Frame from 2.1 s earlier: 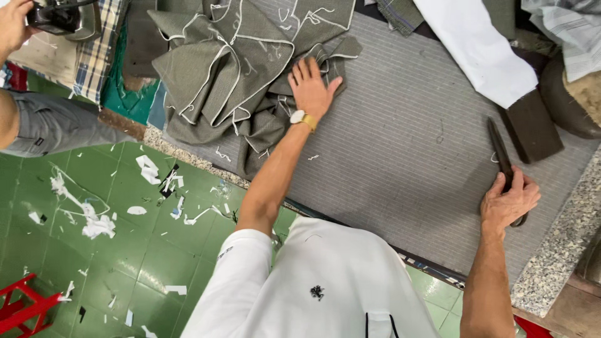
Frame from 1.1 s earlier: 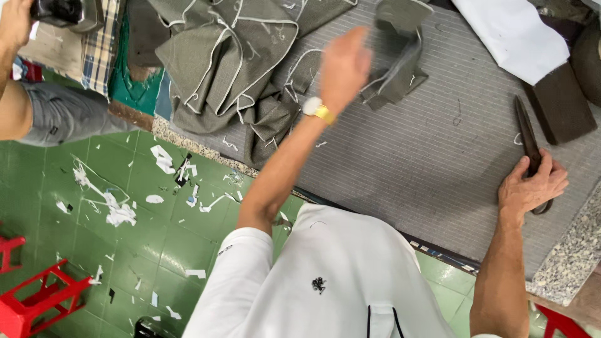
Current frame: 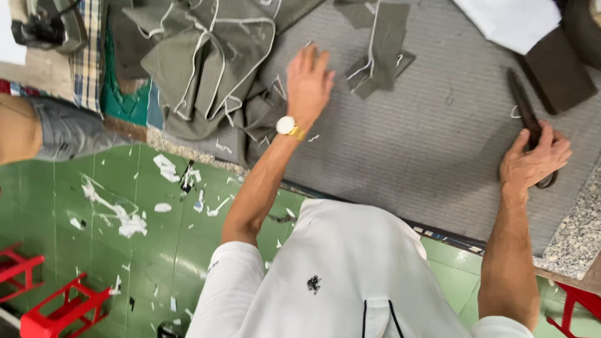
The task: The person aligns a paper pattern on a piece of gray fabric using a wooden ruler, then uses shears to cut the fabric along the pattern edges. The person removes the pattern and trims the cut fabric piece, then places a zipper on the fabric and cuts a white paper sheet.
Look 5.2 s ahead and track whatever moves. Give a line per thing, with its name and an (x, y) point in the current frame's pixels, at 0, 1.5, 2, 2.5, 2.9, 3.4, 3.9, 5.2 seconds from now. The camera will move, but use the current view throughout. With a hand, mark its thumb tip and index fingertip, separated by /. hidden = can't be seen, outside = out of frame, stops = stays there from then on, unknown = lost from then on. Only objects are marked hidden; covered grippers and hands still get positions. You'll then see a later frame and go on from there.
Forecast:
gray fabric strip with white edge: (388, 42) (394, 39) (411, 102) (442, 125) (447, 128) (444, 128) (443, 129) (443, 135)
gray fabric strip with curved corner: (308, 51) (312, 72) stops
left hand: (332, 72)/(329, 53) (378, 79)/(382, 81) (412, 128)/(420, 129) (444, 145)/(459, 148) (450, 150)/(464, 152) (447, 151)/(460, 151) (445, 154)/(458, 156) (444, 164)/(455, 166)
right hand: (526, 128)/(541, 121) (530, 132)/(542, 123) (533, 133)/(542, 123) (541, 126)/(551, 117) stops

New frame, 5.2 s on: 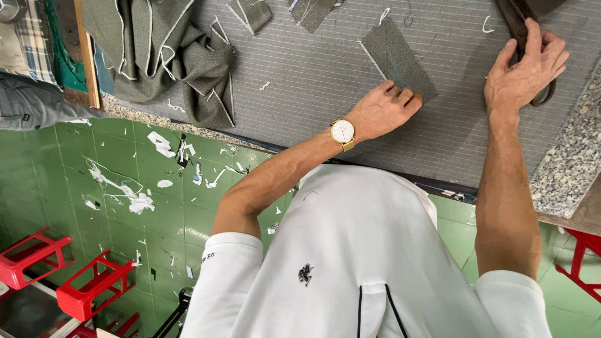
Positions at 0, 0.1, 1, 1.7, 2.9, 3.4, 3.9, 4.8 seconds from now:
gray fabric strip with white edge: (398, 62) (397, 62) (398, 62) (401, 64) (385, 95) (377, 117) stops
gray fabric strip with purple edge: (312, 12) (312, 12) (312, 12) (312, 12) (312, 12) (312, 12) outside (389, 65)
left hand: (401, 97)/(413, 98) (400, 97)/(412, 98) (405, 95)/(414, 95) (398, 91)/(406, 88) (372, 128)/(370, 98) (343, 110)/(336, 84) outside (361, 49)/(358, 34)
right hand: (515, 39)/(527, 21) (517, 38)/(527, 22) (514, 41)/(527, 21) (491, 41)/(492, 28) unknown

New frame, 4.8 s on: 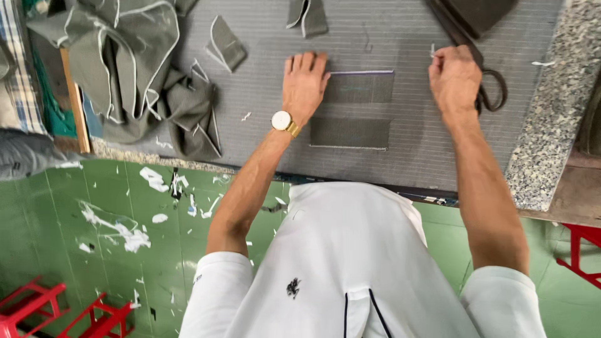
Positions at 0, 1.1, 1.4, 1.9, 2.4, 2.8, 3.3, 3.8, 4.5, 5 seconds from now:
gray fabric strip with white edge: (349, 132) (358, 134) (350, 135) (350, 152) (354, 152) (347, 153) stops
gray fabric strip with purple edge: (357, 87) (356, 90) (355, 88) (353, 88) (352, 111) (347, 112) stops
gray fabric strip with curved corner: (226, 44) (226, 44) (226, 44) (226, 44) (226, 44) (226, 44) (293, 52) (360, 79) (347, 70) (334, 63)
left hand: (330, 76)/(325, 63) (352, 124)/(340, 90) (345, 129)/(333, 94) (342, 130)/(330, 95) (339, 153)/(333, 118) (240, 66)/(223, 68) (287, 46)/(286, 49) (332, 71)/(330, 72) (307, 66)/(302, 68) outside
right hand: (437, 60)/(436, 60) (391, 101)/(399, 84) (366, 125)/(384, 97) (366, 132)/(383, 104) (371, 147)/(377, 124) (407, 127)/(412, 113) (392, 117)/(385, 107) (390, 88)/(387, 97) (390, 61)/(404, 47) (353, 35)/(352, 33)

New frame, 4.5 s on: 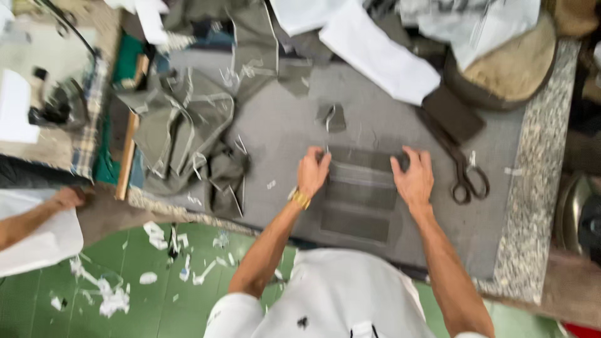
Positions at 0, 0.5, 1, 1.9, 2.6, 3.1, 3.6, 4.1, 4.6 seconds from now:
small gray fabric tab with white edge: (332, 117) (332, 117) (332, 117) (332, 117) (334, 125) (350, 94) stops
white paper sheet: hidden hidden hidden (297, 159) (304, 163) (300, 144) (296, 111) (273, 135) (249, 147)
left hand: (329, 153)/(324, 154) outside/(299, 1) outside (316, 193)/(313, 177) (300, 165)/(300, 170) (285, 147)/(289, 142) (242, 119)/(244, 110) (222, 149)/(217, 137) (276, 151)/(271, 129)
right hand: (394, 158)/(404, 149) (368, 138)/(367, 136) (381, 149)/(377, 149) (339, 168)/(337, 168) (324, 141)/(339, 127) (337, 113)/(338, 134) (364, 123)/(336, 124) (387, 152)/(391, 143) (462, 188)/(463, 168)

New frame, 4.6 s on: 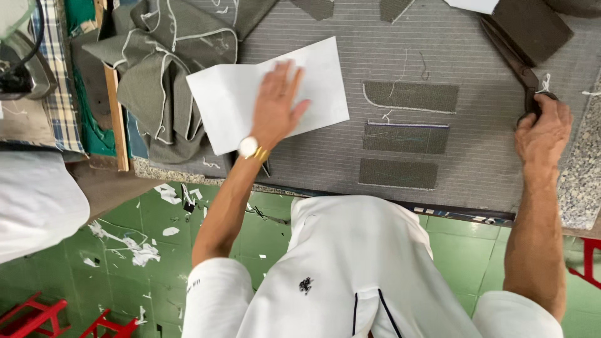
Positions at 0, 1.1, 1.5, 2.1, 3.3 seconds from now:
large dark tailor's shears: (527, 77) (355, 165) (360, 178) (338, 159) (337, 150)
left hand: (304, 99)/(297, 69) (320, 97)/(317, 70) (317, 104)/(313, 77) (315, 102)/(308, 75) (316, 102)/(308, 74)
right hand: (530, 118)/(535, 94) (362, 193)/(356, 179) (369, 205)/(359, 195) (333, 186)/(337, 173) (330, 174)/(334, 166)

